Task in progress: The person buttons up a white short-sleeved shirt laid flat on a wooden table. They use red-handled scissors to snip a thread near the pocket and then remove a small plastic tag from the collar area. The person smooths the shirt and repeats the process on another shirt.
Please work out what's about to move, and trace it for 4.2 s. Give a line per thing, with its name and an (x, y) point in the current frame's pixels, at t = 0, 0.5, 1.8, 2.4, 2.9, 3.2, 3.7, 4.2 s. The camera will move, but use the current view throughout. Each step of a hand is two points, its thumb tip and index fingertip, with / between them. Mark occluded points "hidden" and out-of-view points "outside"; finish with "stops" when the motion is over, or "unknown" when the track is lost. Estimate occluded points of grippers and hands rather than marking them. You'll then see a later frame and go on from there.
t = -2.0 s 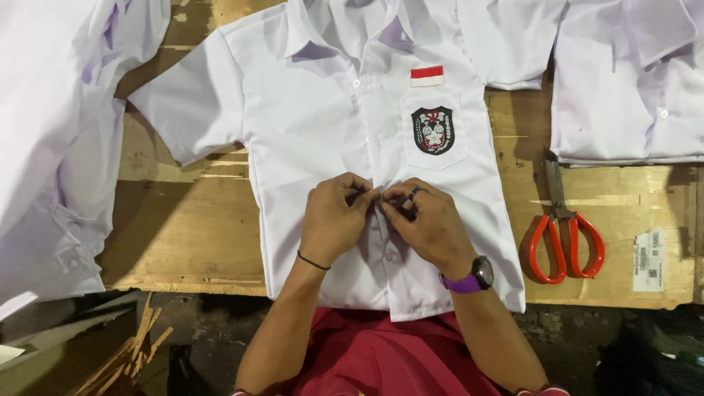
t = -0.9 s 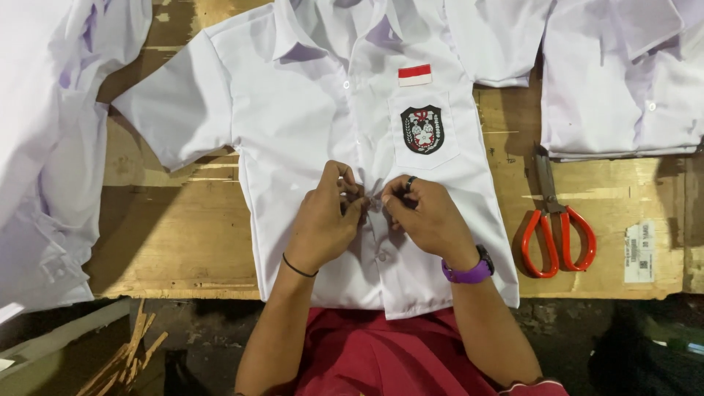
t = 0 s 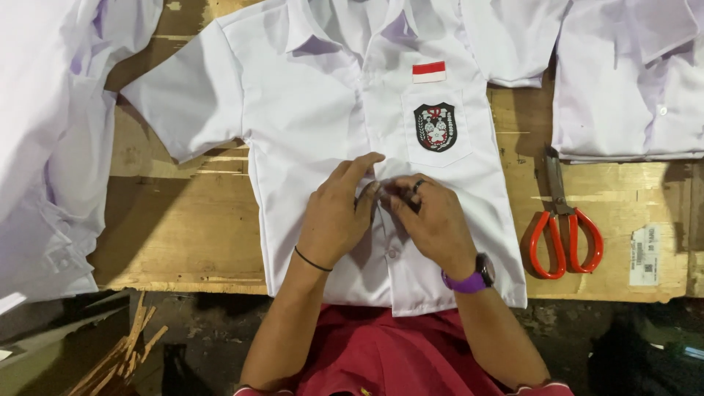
white short-sleeved shirt with flag patch and pocket badge: (371, 152) (369, 155) (367, 150) (357, 153) (354, 153) (361, 155) (367, 150) (371, 151)
left hand: (373, 186)/(377, 161) (384, 165)/(361, 129) (287, 311)/(299, 306) (291, 314)/(303, 330) (312, 327)/(311, 329) (291, 321)/(301, 326) (269, 256)/(266, 219) (442, 10)/outside
right hand: (389, 196)/(390, 187) (386, 276)/(391, 226) (354, 193)/(346, 156) (239, 149)/(228, 99) (239, 154)/(230, 99) (291, 315)/(261, 268) (486, 99)/(479, 84) (510, 14)/outside

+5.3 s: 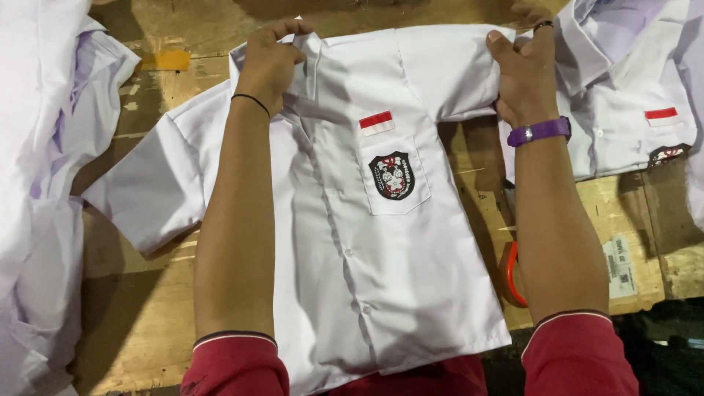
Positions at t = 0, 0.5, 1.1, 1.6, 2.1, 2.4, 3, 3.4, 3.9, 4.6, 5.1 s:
left hand: (294, 63)/(312, 31) (264, 38)/(274, 13) (239, 109)/(258, 83) (261, 82)/(258, 77) (268, 79)/(261, 72) (268, 90)/(262, 66) (336, 196)/(310, 149) (315, 186)/(304, 139) (310, 195)/(305, 175) (304, 196)/(319, 186) (312, 196)/(320, 183)
right hand: (494, 35)/(516, 17) (483, 56)/(500, 31) (322, 81)/(299, 63) (312, 76)/(305, 72) (288, 91)/(302, 75) (294, 84)/(299, 72) (271, 89)/(298, 65) (318, 136)/(317, 128) (321, 198)/(333, 188) (331, 190)/(335, 189) (327, 187)/(328, 185)

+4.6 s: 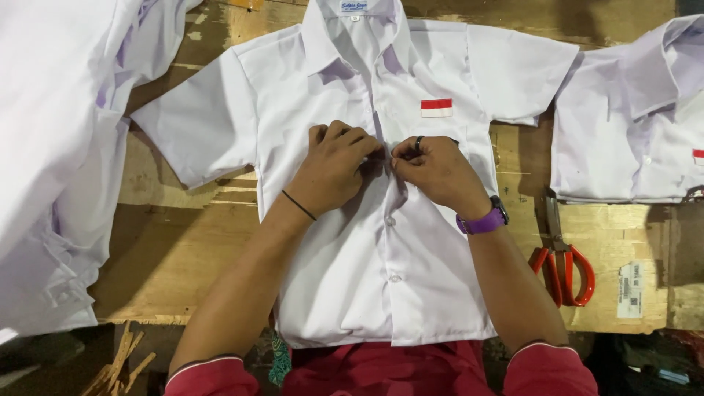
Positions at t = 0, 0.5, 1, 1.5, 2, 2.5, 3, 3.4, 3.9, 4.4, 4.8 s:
left hand: (357, 164)/(374, 157) (366, 165)/(378, 153) (359, 162)/(378, 155) (365, 165)/(377, 157) (363, 164)/(375, 159) (364, 161)/(375, 157) (374, 161)/(379, 152) (378, 161)/(368, 146) (385, 160)/(356, 134) (374, 162)/(354, 137) (372, 160)/(361, 141)

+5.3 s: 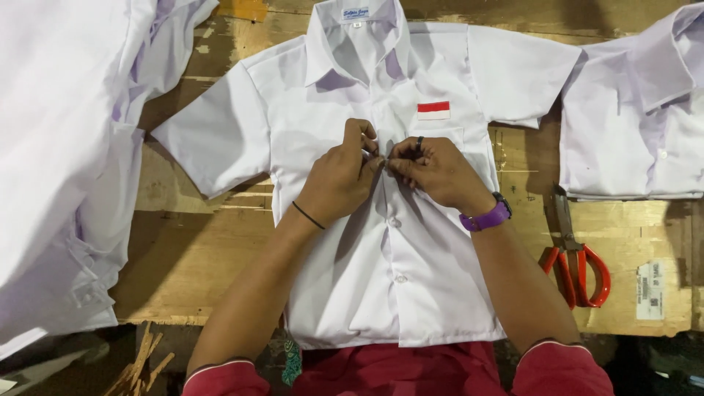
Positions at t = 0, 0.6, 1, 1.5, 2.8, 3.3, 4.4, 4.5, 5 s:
left hand: (374, 158)/(372, 141) (378, 177)/(378, 141) (430, 323)/(448, 293) (424, 344)/(426, 328) (371, 119)/(374, 101) (362, 122)/(367, 102) (371, 117)/(370, 111) stops
right hand: (388, 162)/(387, 162) (398, 161)/(400, 149) (361, 111)/(392, 114) (386, 98)/(384, 96) (389, 105)/(399, 104) (379, 116)/(393, 120) (384, 115)/(383, 110) stops

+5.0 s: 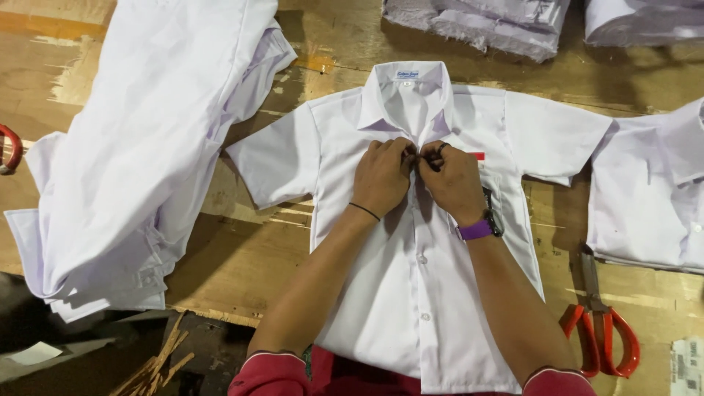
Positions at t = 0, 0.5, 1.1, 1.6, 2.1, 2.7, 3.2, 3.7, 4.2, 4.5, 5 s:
left hand: (409, 159)/(408, 155) (409, 162)/(410, 154) (404, 158)/(408, 153) (402, 158)/(408, 151) (408, 157)/(409, 145) (408, 161)/(415, 152) (409, 150)/(411, 133) (412, 152)/(404, 119) (408, 153)/(402, 115) (408, 154)/(404, 124) (384, 123)/(393, 115)
right hand: (418, 161)/(419, 157) (425, 160)/(417, 155) (413, 164)/(418, 154) (417, 162)/(421, 148) (425, 162)/(434, 143) (426, 148)/(430, 154) (432, 140)/(435, 157) (439, 135)/(438, 139) (443, 133)/(445, 123) (447, 129)/(444, 129) (454, 118)/(454, 121)

